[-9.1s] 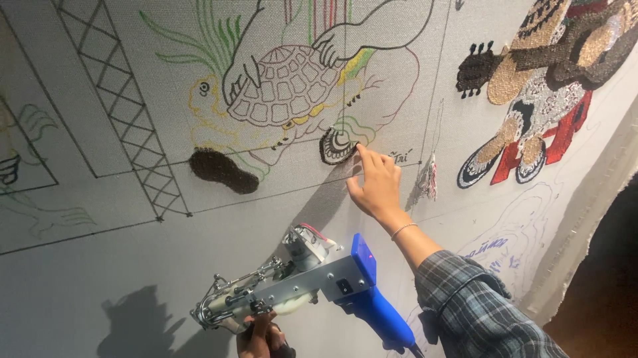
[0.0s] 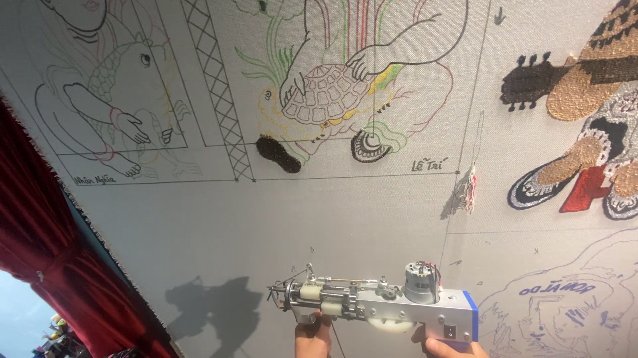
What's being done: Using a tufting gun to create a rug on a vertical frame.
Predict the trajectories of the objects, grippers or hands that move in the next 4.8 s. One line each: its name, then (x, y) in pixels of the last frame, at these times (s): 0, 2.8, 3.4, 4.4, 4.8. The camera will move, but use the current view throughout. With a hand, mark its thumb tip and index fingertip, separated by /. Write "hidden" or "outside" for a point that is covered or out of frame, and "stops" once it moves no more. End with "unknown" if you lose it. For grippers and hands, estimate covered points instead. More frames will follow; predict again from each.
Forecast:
blue and silver tufting gun: (384, 307) (358, 306) (342, 266) (215, 272) (257, 259)
left hand: (329, 313)/(325, 316) (301, 323)/(300, 320) (278, 299)/(277, 302) (175, 320)/(176, 343) (226, 291)/(224, 305)
right hand: (429, 341)/(427, 328) (402, 327)/(396, 321) (332, 350)/(311, 317) unknown

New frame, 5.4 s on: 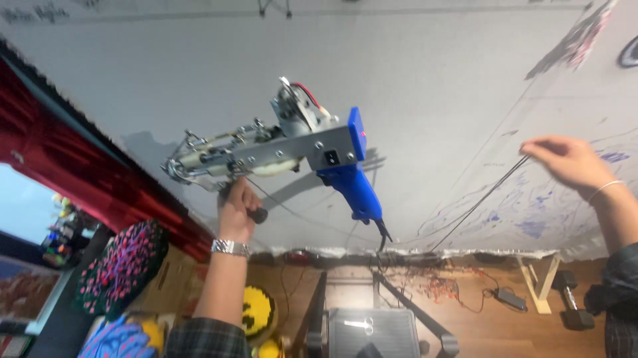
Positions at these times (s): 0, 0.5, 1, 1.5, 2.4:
blue and silver tufting gun: (284, 152) (327, 143) (347, 141) stops
black yarn strand: (501, 180) (500, 209) (501, 195) (446, 222) (446, 222)
left hand: (242, 177)/(241, 191) (279, 161)/(279, 167) (294, 150)/(297, 162) (294, 150)/(294, 160) (275, 165)/(273, 167)
right hand: (528, 148)/(525, 146) (519, 180)/(523, 176) (526, 167)/(517, 169) (477, 168)/(485, 155) (401, 136)/(373, 151)

